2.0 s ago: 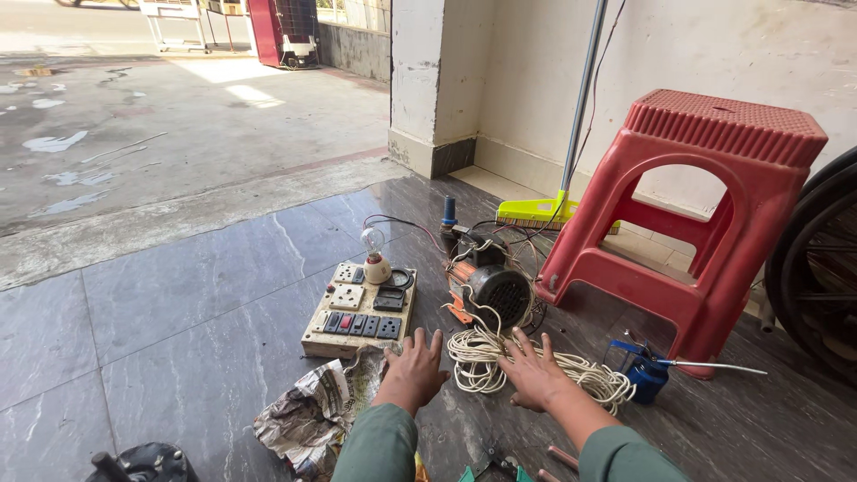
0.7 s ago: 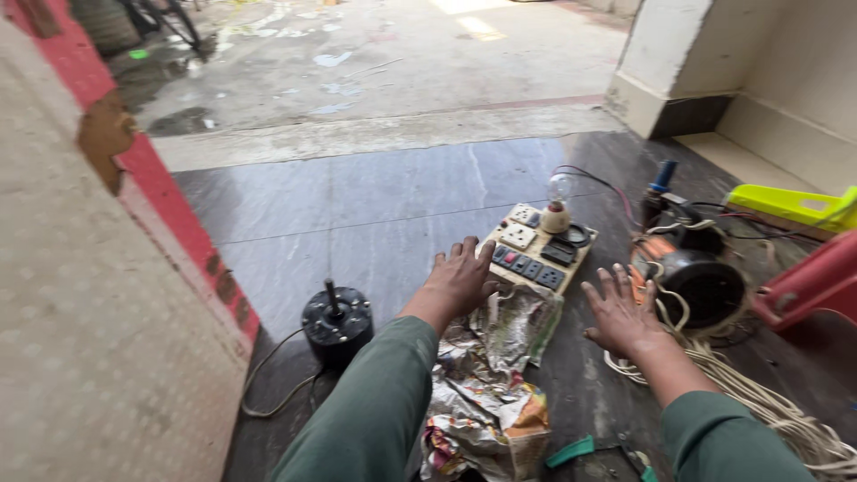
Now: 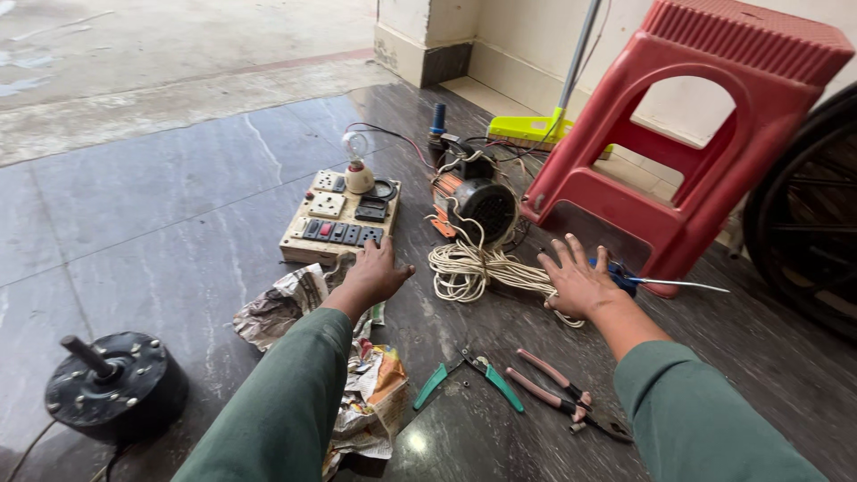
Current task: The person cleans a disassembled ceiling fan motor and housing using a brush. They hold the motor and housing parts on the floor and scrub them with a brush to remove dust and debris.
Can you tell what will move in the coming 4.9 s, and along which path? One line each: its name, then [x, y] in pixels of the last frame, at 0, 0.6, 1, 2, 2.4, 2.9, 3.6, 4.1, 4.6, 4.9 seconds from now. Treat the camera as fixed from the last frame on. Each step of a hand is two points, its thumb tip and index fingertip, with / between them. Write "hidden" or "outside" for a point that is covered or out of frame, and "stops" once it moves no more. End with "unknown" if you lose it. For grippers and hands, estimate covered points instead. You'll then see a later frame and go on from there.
left hand: [413, 270]/[386, 244] [481, 296]/[463, 263] [465, 300]/[449, 272] [429, 331]/[429, 311] [422, 330]/[409, 325] [411, 328]/[393, 322] [387, 333]/[368, 325] [396, 331]/[373, 323] [387, 333]/[367, 323] [389, 332]/[372, 321]
right hand: [549, 306]/[542, 254] [598, 341]/[595, 285] [595, 338]/[591, 286] [541, 326]/[537, 281] [528, 331]/[522, 289] [512, 326]/[505, 286] [509, 323]/[499, 280] [506, 320]/[499, 277] stops

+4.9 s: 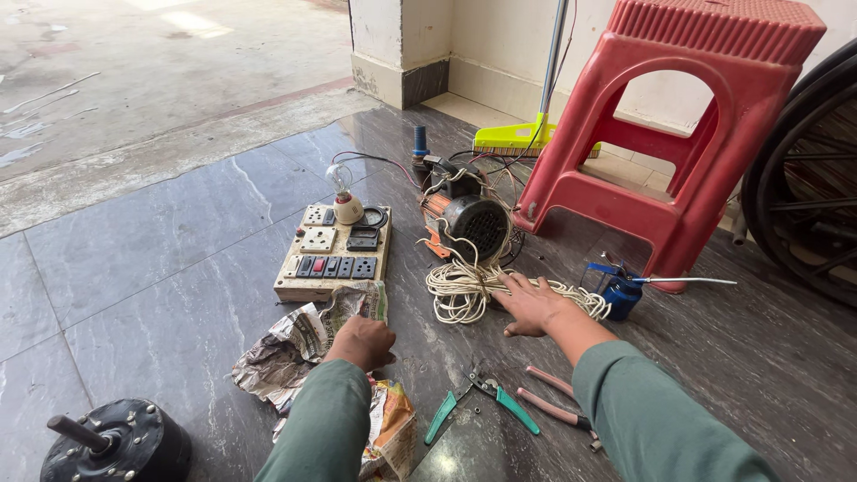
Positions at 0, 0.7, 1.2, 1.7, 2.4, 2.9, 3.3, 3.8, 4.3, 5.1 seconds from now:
translucent three-blade fan propeller: hidden hidden [782, 456] [782, 456] [753, 468] [715, 443] [601, 367] [445, 312] [387, 287] [370, 290]
left hand: [394, 362]/[376, 353] [410, 356]/[391, 345] [417, 356]/[399, 344] [534, 372]/[519, 359] [615, 453]/[620, 467] [588, 345]/[590, 363] [512, 265]/[510, 277] [403, 215]/[403, 225] [375, 217]/[374, 223] [324, 229]/[330, 228]
right hand: [508, 337]/[495, 292] [511, 337]/[498, 290] [526, 347]/[512, 302] [607, 373]/[594, 323] [673, 450]/[690, 433] [645, 402]/[666, 420] [553, 324]/[568, 334] [461, 278]/[468, 286] [470, 261]/[465, 259] [493, 296]/[487, 288]

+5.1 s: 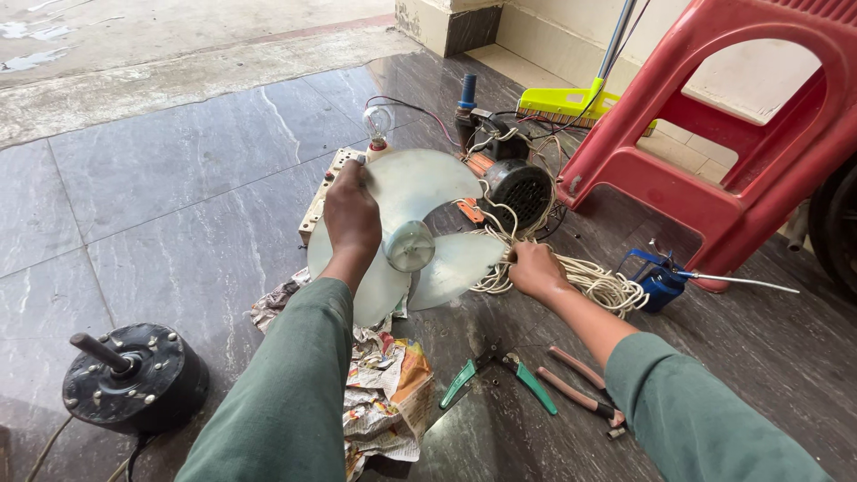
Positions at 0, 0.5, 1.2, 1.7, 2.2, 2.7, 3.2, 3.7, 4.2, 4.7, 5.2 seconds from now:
translucent three-blade fan propeller: [408, 246] [385, 247] [391, 276] [415, 282] [430, 287] [434, 290] [434, 292] [418, 306] stops
left hand: [358, 175]/[364, 175] [312, 185]/[321, 191] [310, 216]/[316, 222] [339, 212]/[343, 219] [371, 208]/[367, 217] [372, 200]/[368, 211] [371, 202]/[366, 208] [394, 189]/[377, 187] [488, 102]/[456, 82] [422, 186]/[402, 181] [510, 237]/[468, 235]
right hand: [520, 268]/[515, 259] [481, 271]/[494, 251] [484, 275]/[489, 272] [510, 282]/[512, 279] [534, 284]/[525, 281] [531, 264]/[530, 287] [531, 258]/[548, 276] [499, 201]/[507, 226] [500, 74]/[510, 79] [500, 194]/[518, 169] [544, 256]/[554, 194]

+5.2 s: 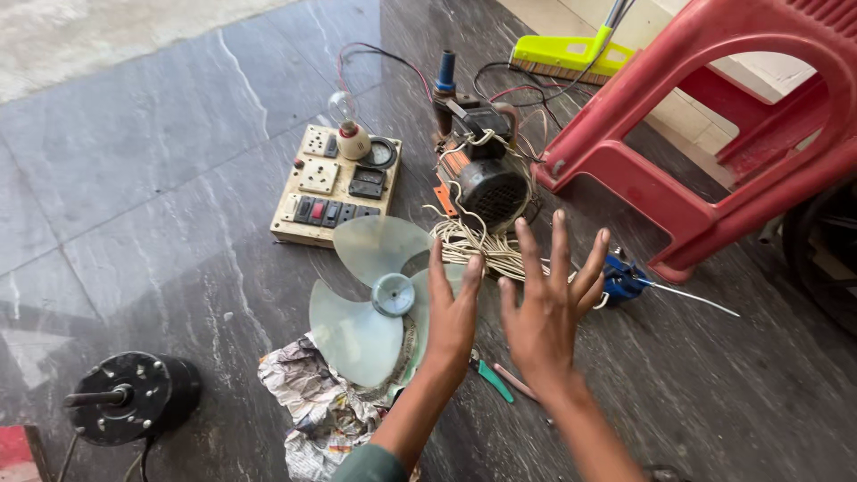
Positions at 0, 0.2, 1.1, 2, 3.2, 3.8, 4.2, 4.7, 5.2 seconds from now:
left hand: [474, 260]/[439, 239] [466, 302]/[436, 282] unknown
right hand: [506, 281]/[520, 225] [488, 329]/[473, 262] unknown

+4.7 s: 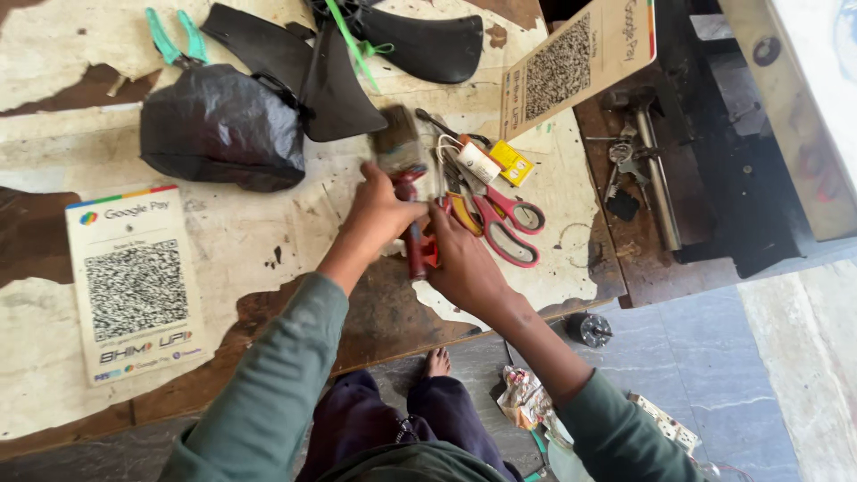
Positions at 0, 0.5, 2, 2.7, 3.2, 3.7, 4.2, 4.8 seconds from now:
paintbrush with dark red handle: [406, 185] [485, 207] outside [577, 379] [610, 387] [603, 391] [618, 394] [598, 398]
black round fan motor with shaft: [589, 329] [589, 329] [589, 329] [589, 329] [587, 336] [592, 345] [596, 350] [595, 361]
left hand: [422, 201]/[381, 166] [443, 150]/[449, 185] [604, 378]/[584, 380] [543, 338]/[571, 318] [567, 335]/[600, 309] [571, 357]/[592, 315] [574, 360]/[598, 318] [570, 371]/[604, 336]
right hand: [422, 261]/[424, 201] [451, 210]/[465, 179] outside [572, 373]/[575, 372] [605, 380]/[601, 376] [596, 392]/[592, 386] [609, 393]/[607, 387] [585, 394]/[585, 390]

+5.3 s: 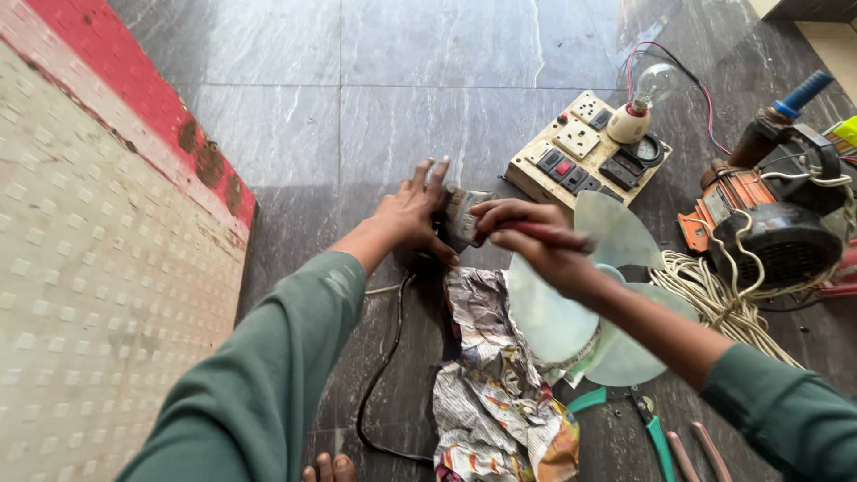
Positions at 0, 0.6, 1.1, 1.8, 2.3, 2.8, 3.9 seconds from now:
paintbrush with dark red handle: [502, 225] [508, 205] [504, 217] [487, 233] [485, 210] [460, 222] [477, 157]
black round fan motor with shaft: [442, 225] [446, 218] [444, 219] [438, 223] [434, 225] [422, 232] [435, 223]
left hand: [449, 264]/[441, 157] [447, 262]/[422, 168] [458, 257]/[417, 175] [454, 255]/[416, 174] [457, 242]/[416, 168] [452, 234]/[400, 159] [462, 239]/[406, 159]
right hand: [489, 240]/[479, 236] [509, 217]/[494, 203] [501, 223]/[482, 202] [472, 234]/[463, 223] [462, 223]/[452, 219] [439, 228]/[428, 223] [456, 171]/[455, 167]

